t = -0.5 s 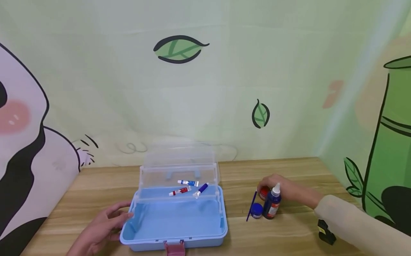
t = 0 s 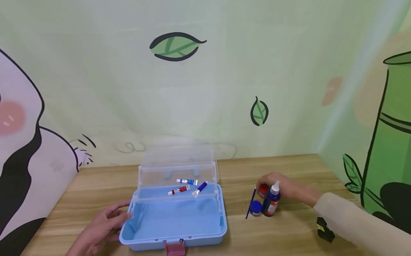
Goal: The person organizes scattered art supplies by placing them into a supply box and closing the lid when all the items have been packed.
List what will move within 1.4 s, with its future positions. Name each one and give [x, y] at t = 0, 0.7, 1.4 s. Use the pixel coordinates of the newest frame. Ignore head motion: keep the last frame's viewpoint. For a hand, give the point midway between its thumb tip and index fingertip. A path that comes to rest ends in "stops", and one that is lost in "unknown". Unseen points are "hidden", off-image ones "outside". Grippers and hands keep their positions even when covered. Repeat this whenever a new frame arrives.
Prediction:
small red paint jar: [263, 190] [270, 159] [266, 148]
right hand: [253, 187] [260, 162] [256, 154]

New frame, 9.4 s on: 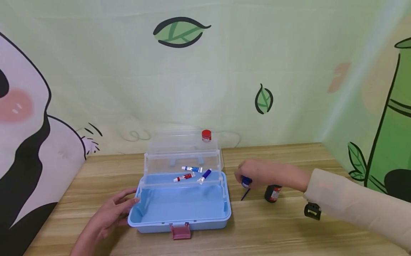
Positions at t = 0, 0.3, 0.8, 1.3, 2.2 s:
small blue paint jar: [246, 182] [246, 177] [243, 173] [239, 168] [219, 130]
right hand: [240, 181] [239, 178] [238, 174] [234, 169] [216, 136]

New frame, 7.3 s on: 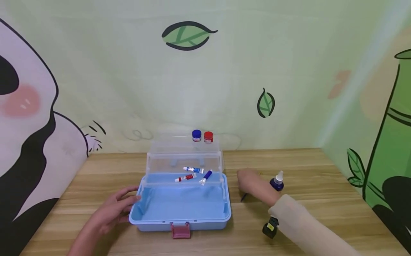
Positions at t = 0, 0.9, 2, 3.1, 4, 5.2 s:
thin blue paintbrush: [245, 196] [235, 181] [241, 172] [237, 158] [229, 152] [223, 133]
right hand: [237, 180] [235, 181] [236, 171] [232, 158] [226, 154] [224, 136]

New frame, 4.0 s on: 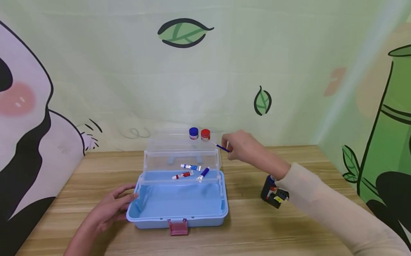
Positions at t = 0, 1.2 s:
thin blue paintbrush: [226, 150] [220, 131]
right hand: [223, 152] [221, 134]

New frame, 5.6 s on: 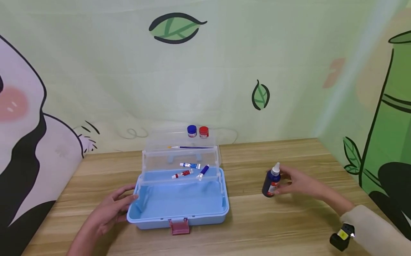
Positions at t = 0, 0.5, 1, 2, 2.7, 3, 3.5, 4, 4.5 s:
dark blue bottle with white nozzle: [272, 182] [271, 182] [270, 181] [265, 172] [254, 166] [252, 165] [244, 160] [228, 156] [222, 164]
right hand: [264, 177] [261, 177] [259, 177] [254, 168] [243, 161] [241, 160] [236, 153] [221, 152] [210, 157]

